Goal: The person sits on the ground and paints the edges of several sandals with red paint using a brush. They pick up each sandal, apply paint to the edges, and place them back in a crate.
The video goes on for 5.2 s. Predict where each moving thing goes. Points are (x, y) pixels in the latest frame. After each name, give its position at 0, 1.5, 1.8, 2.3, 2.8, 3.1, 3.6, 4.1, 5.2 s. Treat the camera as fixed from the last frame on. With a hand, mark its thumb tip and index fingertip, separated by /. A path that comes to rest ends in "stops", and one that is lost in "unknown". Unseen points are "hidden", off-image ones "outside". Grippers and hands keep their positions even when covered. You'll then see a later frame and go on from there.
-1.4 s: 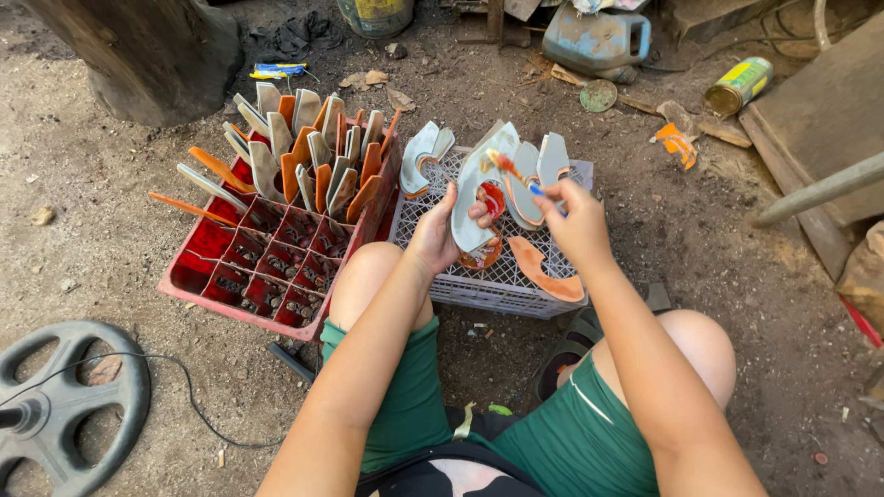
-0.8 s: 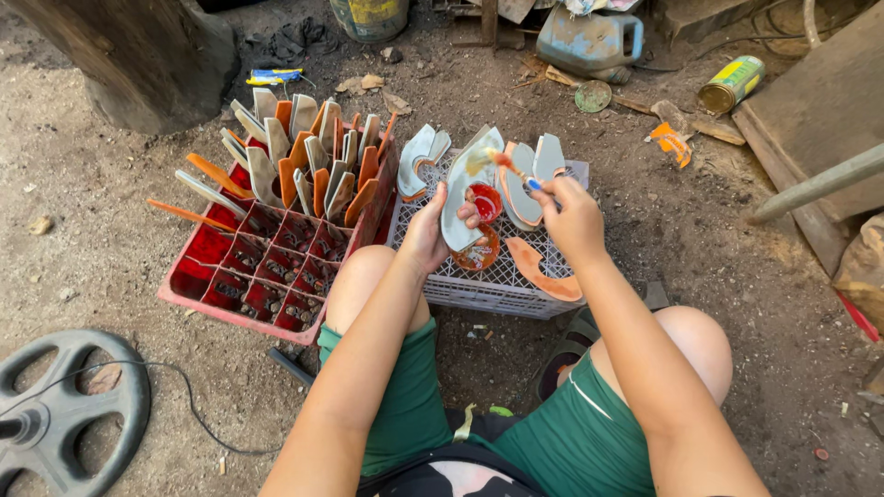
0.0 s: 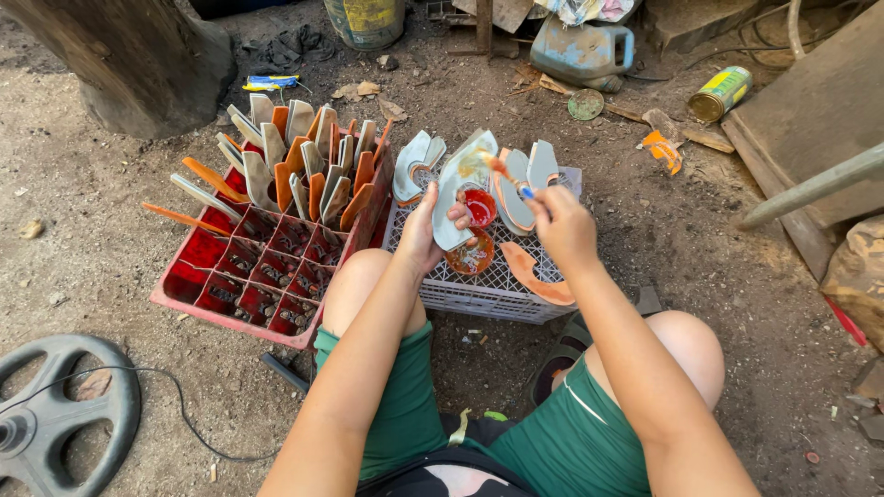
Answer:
orange-stained toothbrush with blue grip: (514, 179) (551, 160) (533, 175) (520, 191) (488, 200) (507, 178) (544, 161) (496, 195) (488, 191)
left hand: (429, 183)/(458, 193) (438, 188)/(465, 207) (430, 186)/(461, 203) (434, 185)/(461, 208) (437, 187)/(465, 208) (432, 185)/(465, 208) (432, 187)/(470, 208) (420, 190)/(456, 183) (415, 188)/(452, 202)
right hand: (528, 203)/(535, 199) (557, 185)/(563, 183) (544, 198)/(549, 190) (539, 208)/(544, 199) (500, 224)/(506, 218) (519, 205)/(522, 201) (548, 192)/(535, 193) (465, 246)/(502, 210) (501, 214)/(508, 209)

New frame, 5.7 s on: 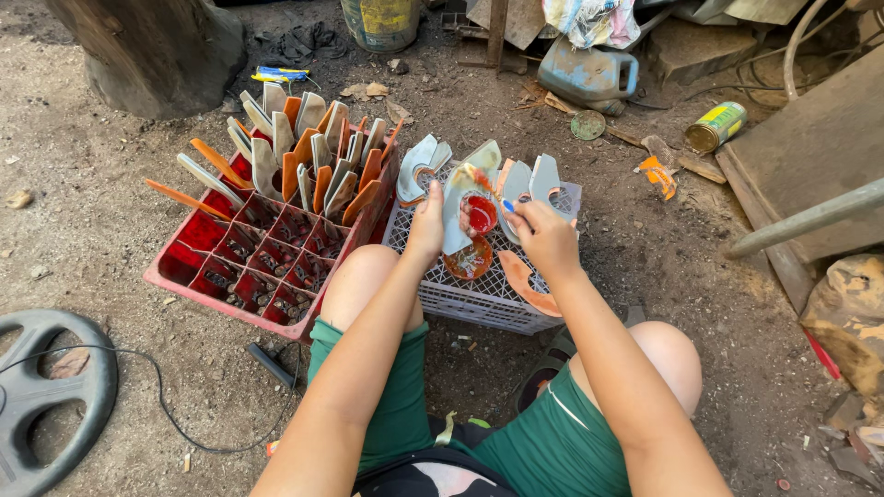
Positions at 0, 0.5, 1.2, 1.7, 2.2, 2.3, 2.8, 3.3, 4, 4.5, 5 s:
gray curved sandal strap piece: (457, 193) (453, 198) (451, 195) (452, 193) (453, 191) (452, 191) (461, 199) (466, 199) (463, 202) (456, 184) (469, 178)
orange-stained toothbrush with blue grip: (497, 197) (492, 225) (518, 193) (502, 206) (507, 202) (523, 196) (529, 198) (518, 203) (557, 176) (555, 179) (540, 183)
left hand: (433, 184)/(461, 208) (427, 183)/(450, 206) (414, 179)/(456, 197) (418, 179)/(454, 204) (417, 183)/(454, 192) (417, 183)/(453, 191) (431, 186)/(461, 211) (437, 188)/(462, 212) (439, 189)/(460, 215) (437, 187)/(471, 201) (455, 191)/(487, 186)
right hand: (506, 216)/(514, 210) (519, 239)/(516, 232) (531, 214)/(535, 206) (523, 220)/(528, 208) (523, 220)/(531, 210) (538, 207)/(546, 198) (542, 213)/(547, 203) (542, 217)/(550, 207) (559, 198)/(567, 194) (564, 197)/(537, 208) (512, 208)/(508, 215)

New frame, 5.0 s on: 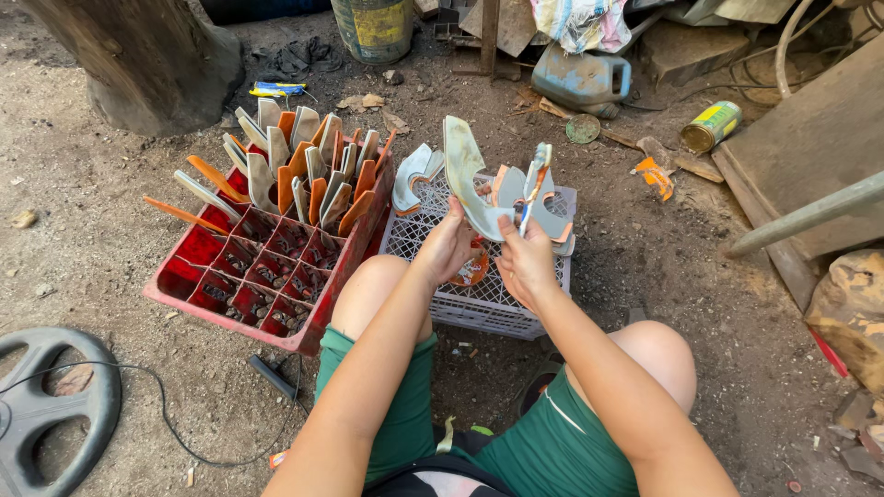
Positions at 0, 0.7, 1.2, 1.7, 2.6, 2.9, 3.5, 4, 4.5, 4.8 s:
gray curved sandal strap piece: (464, 186) (518, 189) (517, 218) (464, 191) (470, 200) (468, 201) (460, 195) (469, 202) (471, 215) (475, 225)
orange-stained toothbrush with blue grip: (535, 189) (598, 155) (566, 165) (484, 258) (473, 265) (468, 264) (502, 228) (484, 238) (512, 212) (517, 221)
left hand: (451, 199)/(483, 194) (474, 229)/(509, 193) (468, 229)/(481, 216) (442, 235)/(439, 211) (448, 240)/(445, 220) (448, 242)/(445, 220) (442, 237)/(438, 215) (439, 239)/(439, 224) (434, 236)/(443, 226) (437, 238)/(448, 228)
right hand: (507, 215)/(504, 222) (571, 192)/(571, 197) (555, 191)/(552, 200) (502, 261)/(505, 259) (496, 269)/(496, 270) (489, 271)/(488, 266) (528, 245)/(527, 238) (508, 247)/(508, 237) (529, 231)/(531, 224) (535, 240)/(534, 232)

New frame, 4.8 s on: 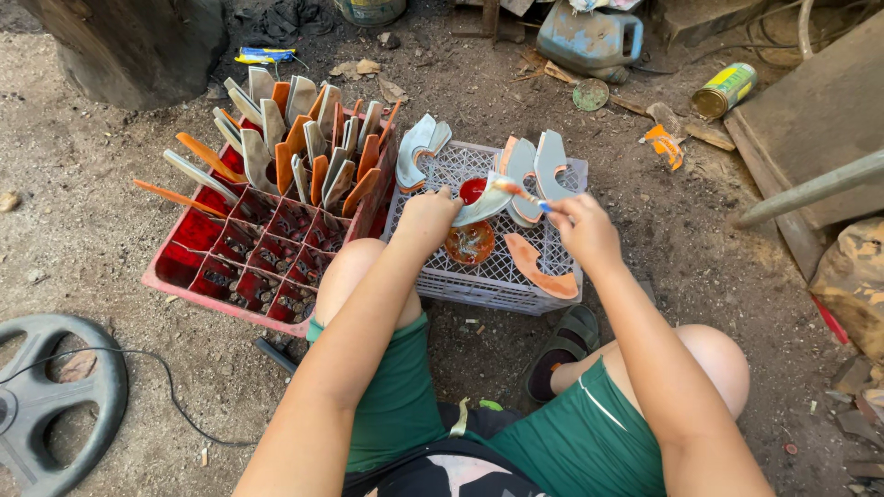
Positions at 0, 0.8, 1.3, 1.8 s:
orange-stained toothbrush with blue grip: (530, 199) (529, 219) (544, 204) (530, 218)

